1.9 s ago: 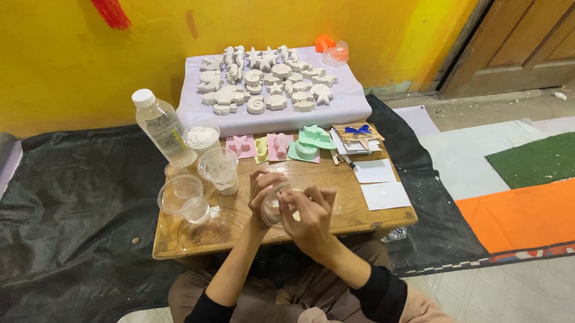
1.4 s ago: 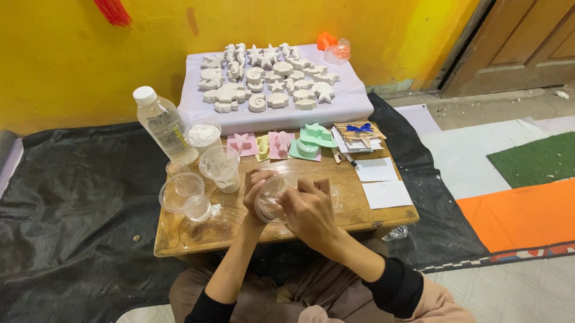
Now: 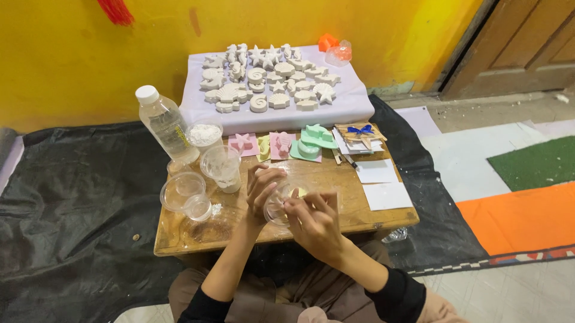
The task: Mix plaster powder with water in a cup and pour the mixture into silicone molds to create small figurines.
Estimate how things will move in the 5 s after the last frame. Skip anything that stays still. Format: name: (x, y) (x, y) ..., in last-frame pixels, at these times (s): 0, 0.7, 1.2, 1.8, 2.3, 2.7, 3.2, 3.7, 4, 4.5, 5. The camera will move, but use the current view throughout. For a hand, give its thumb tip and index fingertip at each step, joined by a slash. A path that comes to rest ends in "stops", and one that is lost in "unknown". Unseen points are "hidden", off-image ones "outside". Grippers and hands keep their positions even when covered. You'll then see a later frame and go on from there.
clear plastic mixing cup: (281, 203) (287, 200) (281, 201) (284, 198) (283, 199) (279, 198) (282, 197) (280, 198) (282, 199) (283, 189) (278, 183)
wooden stirring stick: (281, 205) (287, 190) hidden hidden hidden (277, 201) hidden hidden hidden hidden hidden
left hand: (290, 203)/(277, 186) (294, 189)/(284, 186) (290, 198)/(280, 183) (292, 188)/(287, 180) (289, 185)/(282, 178) (290, 190)/(273, 175) (295, 190)/(281, 175) (294, 187)/(278, 176) (291, 194)/(280, 177) (294, 187)/(294, 178) (291, 182)/(299, 173)
right hand: (287, 204)/(284, 209) (292, 191)/(293, 199) (288, 193)/(285, 188) (285, 199)/(279, 191) (283, 199)/(281, 197) (283, 199)/(279, 194) (292, 193)/(292, 188) (291, 190)/(287, 185) (282, 199)/(283, 198) (288, 196)/(285, 194) (287, 189)/(288, 195)

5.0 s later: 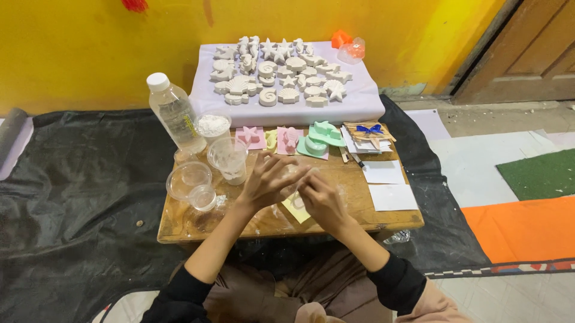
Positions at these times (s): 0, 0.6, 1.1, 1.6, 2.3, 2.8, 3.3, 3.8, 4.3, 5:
clear plastic mixing cup: (287, 178) (285, 178) (284, 178) (283, 176) (283, 176) (282, 175) (282, 175) (280, 175) (273, 182) (254, 188)
wooden stirring stick: hidden (302, 191) (305, 196) (306, 197) (309, 200) (304, 203) (306, 203) (312, 203) (307, 201) (307, 202)
left hand: (300, 178)/(309, 169) (295, 179)/(311, 177) (299, 178)/(311, 181) (294, 174)/(312, 184) (292, 174)/(309, 184) (293, 175)/(304, 183) (292, 172)/(304, 184) (284, 174)/(299, 178) (269, 194)/(264, 167) (271, 205)/(233, 188)
right hand: (296, 184)/(296, 190) (298, 187)/(297, 189) (304, 189)/(303, 194) (305, 198)/(305, 200) (314, 207)/(315, 209) (313, 209)/(310, 210) (320, 210)/(318, 211) (332, 210)/(328, 212) (327, 197)/(318, 201) (328, 193)/(315, 200)

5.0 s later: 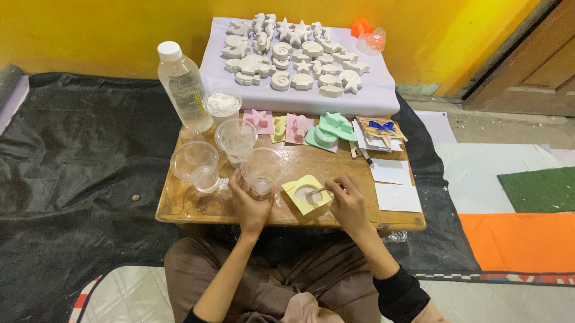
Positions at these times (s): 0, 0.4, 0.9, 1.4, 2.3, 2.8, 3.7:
left hand: (279, 191)/(241, 170) (291, 206)/(286, 207) (299, 211)/(301, 212) (298, 211)/(295, 210) (302, 208)/(300, 210) (298, 209)/(297, 208) (296, 209)/(297, 208)

